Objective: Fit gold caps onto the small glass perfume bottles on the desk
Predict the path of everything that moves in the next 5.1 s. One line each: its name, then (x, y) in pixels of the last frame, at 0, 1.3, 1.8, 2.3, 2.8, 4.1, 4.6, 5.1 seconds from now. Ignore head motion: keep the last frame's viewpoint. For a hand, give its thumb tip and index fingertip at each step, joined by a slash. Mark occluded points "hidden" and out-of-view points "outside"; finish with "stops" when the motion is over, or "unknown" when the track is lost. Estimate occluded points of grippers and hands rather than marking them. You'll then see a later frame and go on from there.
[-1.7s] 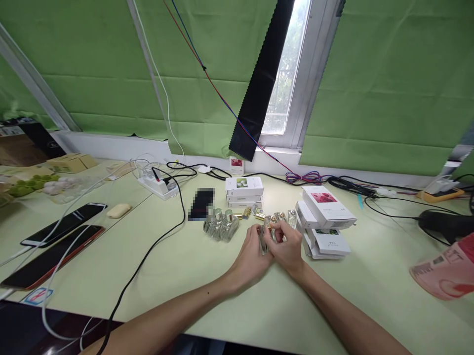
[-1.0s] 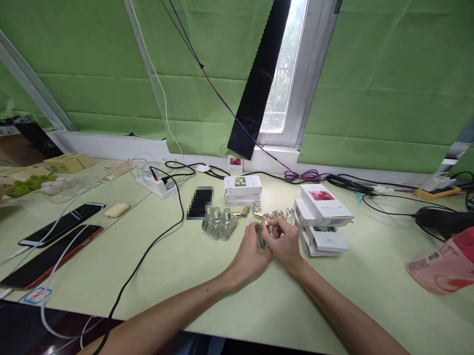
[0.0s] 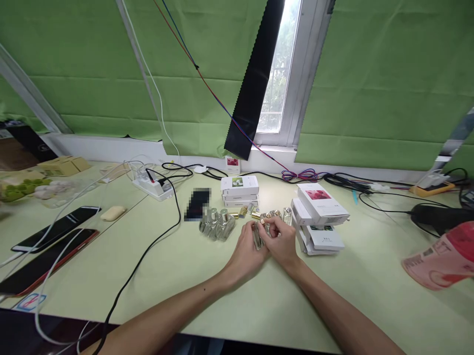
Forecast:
small glass perfume bottle with gold collar: (256, 237) (256, 235) (256, 231) (256, 228) (256, 227) hidden (266, 228) (266, 228)
small glass perfume bottle with gold collar: (270, 215) (270, 215) (270, 215) (270, 215) (268, 226) (275, 231) stops
small glass perfume bottle with gold collar: (278, 214) (278, 214) (278, 214) (274, 223) (275, 225) (282, 233) stops
right hand: (261, 223)/(263, 225) (259, 223)/(260, 222) (285, 209)/(281, 200) (283, 212)/(278, 205) (279, 215)/(273, 209) (291, 209)/(284, 204) (258, 240)/(248, 237) (247, 250)/(236, 253)

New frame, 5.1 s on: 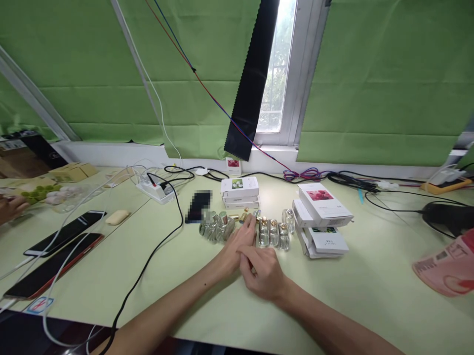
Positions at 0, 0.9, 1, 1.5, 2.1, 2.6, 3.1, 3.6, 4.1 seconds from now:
bunch of uncapped glass bottles: (216, 227) (216, 227) (217, 223) (218, 224) (210, 235) (221, 218) (224, 212) (227, 210) (227, 210)
left hand: (258, 236)/(258, 220) (234, 222)/(232, 214) (230, 219)/(212, 199) (229, 230)/(205, 202) (216, 248)/(207, 208) (225, 233)/(222, 196) (229, 227)/(225, 193) (225, 215)/(218, 196) (247, 222)/(254, 216)
right hand: (246, 254)/(235, 257) (245, 261)/(236, 257) (245, 260)/(236, 257) (243, 256)/(234, 256) (240, 255)/(232, 255) (243, 250)/(235, 251) (245, 249)/(236, 251) (270, 220)/(264, 220) (277, 216)/(283, 224)

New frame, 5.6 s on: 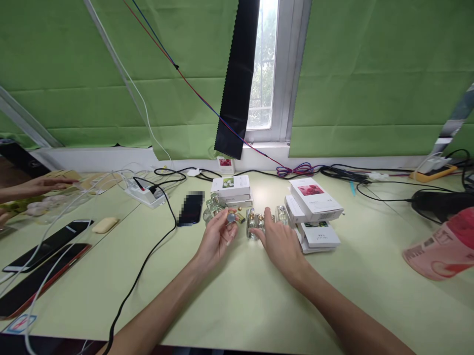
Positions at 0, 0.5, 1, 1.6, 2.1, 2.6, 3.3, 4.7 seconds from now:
small glass perfume bottle with gold collar: (252, 227) (250, 227) (243, 226) (238, 229) (235, 237) stops
small glass perfume bottle with gold collar: (260, 225) (259, 225) (253, 227) (248, 229) (245, 237) stops
small glass perfume bottle with gold collar: hidden hidden hidden (257, 225) (253, 234) (255, 238) stops
gold cylindrical cap: (238, 216) (238, 224) (237, 220) (233, 222) (231, 225) stops
left hand: (232, 209)/(235, 212) (238, 225)/(243, 224) (236, 227)/(244, 218) (232, 227)/(240, 218) (228, 228)/(238, 222) (222, 226)/(232, 222) stops
right hand: (255, 230)/(267, 211) (254, 229)/(266, 205) (251, 233)/(259, 208) (244, 238)/(252, 216) (248, 225)/(254, 218) (252, 209)/(249, 205) (250, 219)/(248, 212) (248, 211)/(236, 203)

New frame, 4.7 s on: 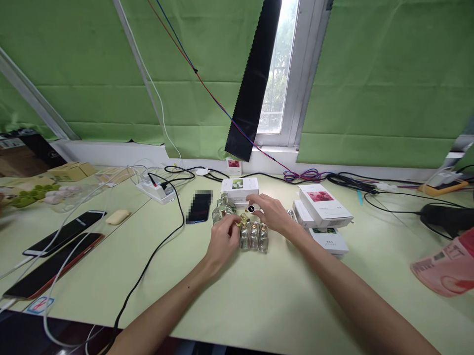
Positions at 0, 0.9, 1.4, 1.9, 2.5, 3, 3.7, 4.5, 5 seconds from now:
shiny metallic cap: (253, 208) (250, 195) (252, 198) (263, 208) hidden hidden hidden hidden hidden
small spray pump with tube: hidden hidden hidden (252, 206) (254, 206) (254, 208) (257, 211) (260, 216) (251, 216)
left hand: (234, 223)/(243, 223) (248, 192)/(249, 200) (251, 195)/(253, 200) (251, 199)/(252, 192) (255, 203)/(248, 206) (252, 211)/(254, 209) (253, 218)/(261, 209) (257, 226)/(260, 211) (257, 227)/(254, 206)
right hand: (257, 212)/(246, 203) (258, 197)/(245, 191) (265, 193)/(249, 194) (269, 213)/(261, 207) (270, 224)/(265, 220) (270, 219)/(267, 217) (259, 212)/(257, 223) (262, 219)/(260, 223) (261, 221)/(253, 218)

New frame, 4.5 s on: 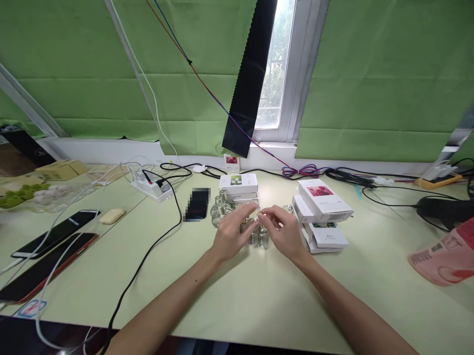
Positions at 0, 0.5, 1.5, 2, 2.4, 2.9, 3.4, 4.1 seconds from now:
small spray pump with tube: (259, 212) (250, 212) (248, 218) stops
right hand: (261, 215)/(259, 219) (261, 217)/(252, 214) (257, 220)/(248, 219) (257, 220)/(249, 220) (256, 220)/(249, 220) (255, 221)/(249, 223) (255, 221)/(253, 227) (256, 220)/(254, 230)

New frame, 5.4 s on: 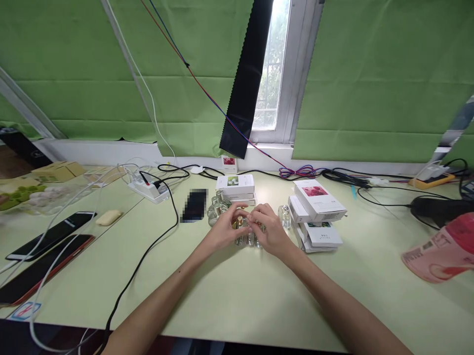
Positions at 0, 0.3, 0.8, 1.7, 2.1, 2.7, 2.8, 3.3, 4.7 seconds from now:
left hand: (252, 227)/(251, 208) (252, 227)/(251, 209) (252, 227)/(252, 208) (254, 234)/(252, 208) (253, 234)/(252, 208) (256, 235)/(252, 207) (256, 230)/(252, 207) (243, 209)/(248, 209) (240, 207)/(246, 211)
right hand: (252, 221)/(250, 229) (251, 221)/(249, 226) (251, 221)/(243, 215) (251, 222)/(246, 213) (251, 223)/(245, 216) (271, 208)/(264, 206) (270, 208)/(262, 208) (265, 218)/(254, 216) (267, 223)/(254, 210)

